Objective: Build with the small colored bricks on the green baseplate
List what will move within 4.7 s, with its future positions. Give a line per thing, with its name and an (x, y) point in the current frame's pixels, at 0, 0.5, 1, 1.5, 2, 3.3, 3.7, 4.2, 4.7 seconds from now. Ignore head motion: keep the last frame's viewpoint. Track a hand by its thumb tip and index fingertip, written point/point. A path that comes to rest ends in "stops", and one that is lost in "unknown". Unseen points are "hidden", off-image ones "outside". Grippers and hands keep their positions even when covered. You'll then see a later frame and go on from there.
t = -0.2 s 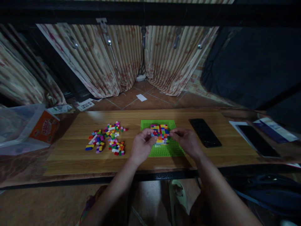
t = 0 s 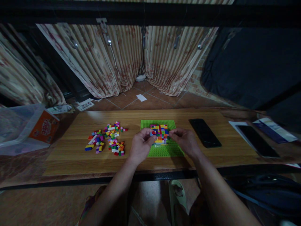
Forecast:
light blue brick: (151, 134) (152, 135) (154, 135) (157, 136) (148, 131) (146, 134) (146, 134) (145, 132) (153, 134)
left hand: (157, 137)/(155, 135) (157, 138)/(156, 136) (159, 138)/(157, 133) (160, 139)/(160, 136) (152, 134)/(150, 130) (149, 137)/(148, 134) (149, 137)/(149, 134) (149, 134)/(147, 130) (156, 135)/(155, 133)
right hand: (169, 134)/(169, 135) (167, 134)/(169, 135) (164, 134)/(163, 138) (160, 137)/(159, 139) (170, 134)/(167, 136) (153, 136)/(151, 138) (152, 137)/(151, 141) (155, 133)/(152, 133) (155, 132)/(153, 136)

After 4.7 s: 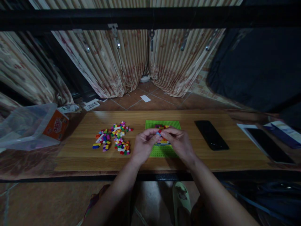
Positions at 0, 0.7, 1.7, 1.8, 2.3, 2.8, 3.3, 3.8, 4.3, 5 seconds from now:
left hand: (162, 135)/(161, 133) (154, 132)/(151, 129) (153, 132)/(151, 130) (152, 132)/(151, 130) (152, 132)/(151, 130) (153, 133)/(153, 131) (157, 136)/(155, 132) (162, 139)/(161, 131) (154, 137)/(155, 134) (152, 141)/(156, 136)

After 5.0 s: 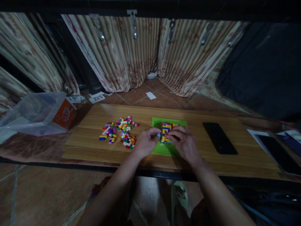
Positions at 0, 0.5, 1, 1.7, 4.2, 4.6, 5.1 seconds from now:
light blue brick: (159, 135) (159, 135) (162, 136) (164, 140) hidden hidden hidden
left hand: (159, 138)/(163, 133) (157, 139)/(160, 136) (162, 140)/(166, 133) (165, 138)/(165, 138) unknown
right hand: (168, 136)/(166, 137) (170, 139)/(167, 138) (170, 138)/(166, 136) (166, 142)/(163, 138) (180, 126)/(175, 134) (176, 128)/(174, 127) (175, 129)/(173, 129)

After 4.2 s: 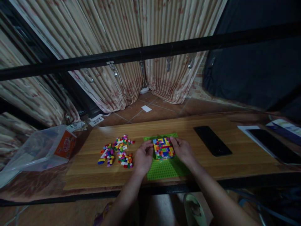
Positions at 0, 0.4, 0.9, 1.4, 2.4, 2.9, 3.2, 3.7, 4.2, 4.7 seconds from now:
small red brick: (134, 142) (134, 142) (134, 142) (134, 142) (155, 143) (167, 133) (157, 142) stops
right hand: (171, 137)/(169, 145) (168, 139)/(168, 138) (168, 140)/(168, 140) (167, 140)/(168, 141) (158, 145)/(154, 146) (168, 135)/(166, 135) (158, 142)/(157, 142) stops

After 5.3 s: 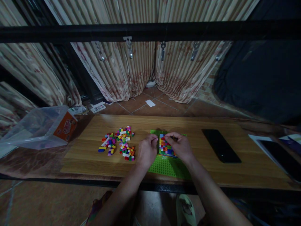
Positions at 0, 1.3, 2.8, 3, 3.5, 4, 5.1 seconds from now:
left hand: (156, 140)/(159, 139) (160, 139)/(161, 137) (155, 136)/(157, 136) (157, 143)/(160, 144) (139, 150)/(145, 146) (132, 162)/(135, 162) (159, 141)/(158, 138)
right hand: (166, 136)/(164, 138) (167, 137)/(164, 138) (177, 134)/(176, 134) (175, 137)/(174, 137) (175, 135)/(176, 133) (176, 135)/(175, 132) (162, 141)/(158, 140)

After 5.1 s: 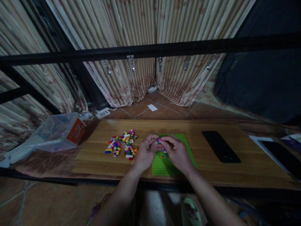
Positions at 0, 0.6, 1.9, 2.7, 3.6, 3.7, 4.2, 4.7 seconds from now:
small pink brick: (159, 143) (161, 141) (166, 142) (165, 142) (165, 141) (165, 140) (161, 142) (165, 140)
left hand: (160, 142)/(159, 139) (159, 143)/(162, 142) (162, 148)/(167, 144) (162, 148)/(168, 144) (159, 146)/(163, 142) (159, 145)/(163, 141) (160, 144)/(164, 140) (157, 146)/(162, 142)
right hand: (162, 142)/(159, 142) (165, 141)/(161, 142) (168, 141)/(166, 142) (168, 141)/(166, 141) (168, 140)/(166, 141) (167, 140)/(165, 141) (162, 142)/(160, 143) (167, 141)/(164, 141)

